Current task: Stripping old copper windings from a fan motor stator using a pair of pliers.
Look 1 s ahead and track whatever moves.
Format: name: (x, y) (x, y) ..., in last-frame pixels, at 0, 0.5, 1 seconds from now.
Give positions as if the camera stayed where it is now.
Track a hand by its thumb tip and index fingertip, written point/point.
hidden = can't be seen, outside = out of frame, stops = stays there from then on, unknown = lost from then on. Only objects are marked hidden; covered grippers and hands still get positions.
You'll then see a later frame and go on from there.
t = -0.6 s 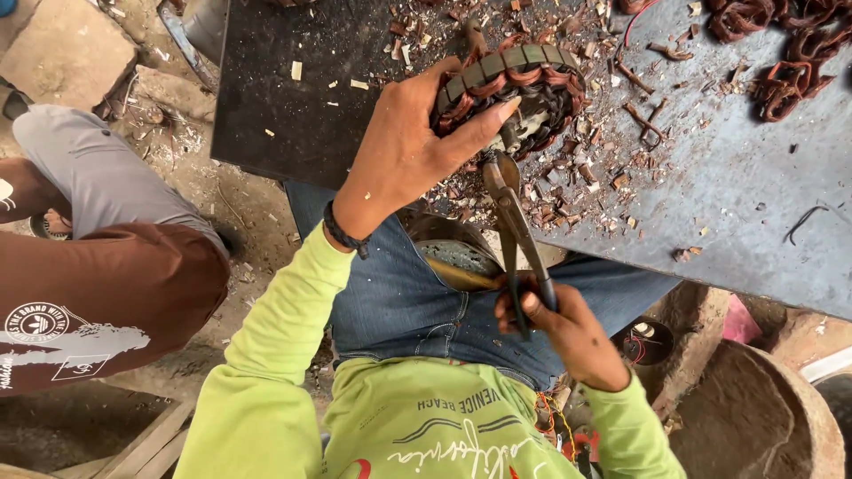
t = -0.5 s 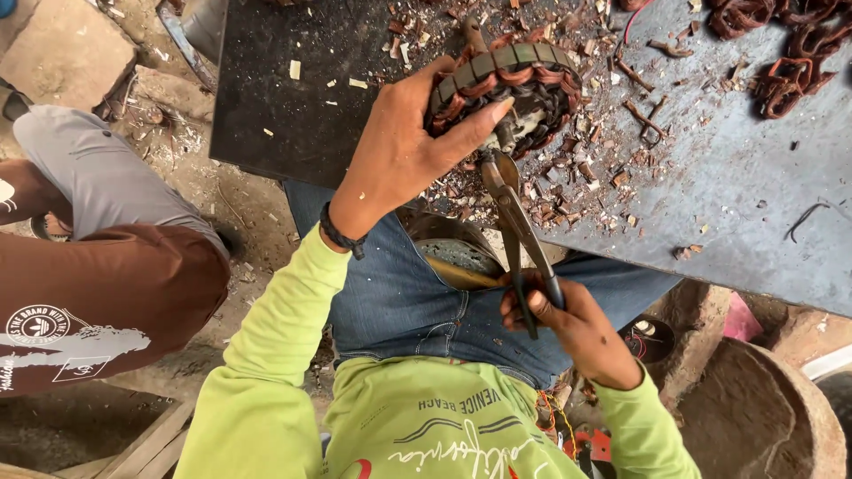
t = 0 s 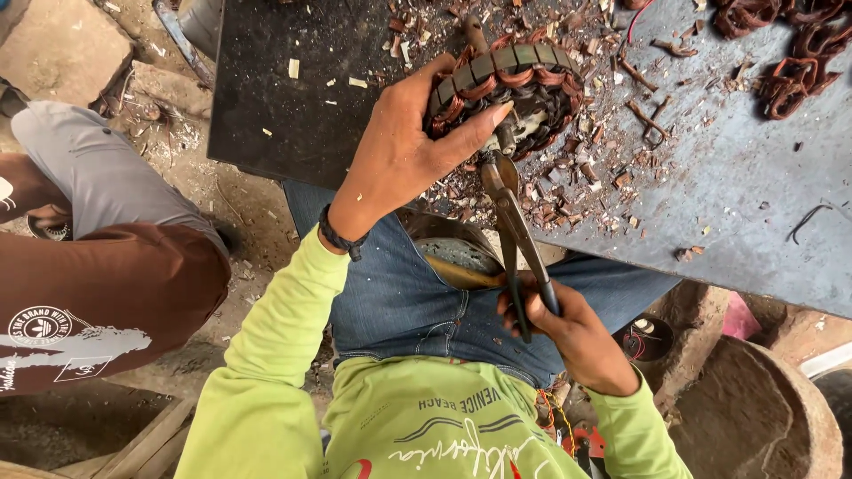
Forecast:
left hand: (500, 119)/(480, 89) (500, 122)/(478, 82) (501, 128)/(477, 68)
right hand: (526, 308)/(507, 282) (512, 326)/(498, 306) (534, 300)/(511, 299)

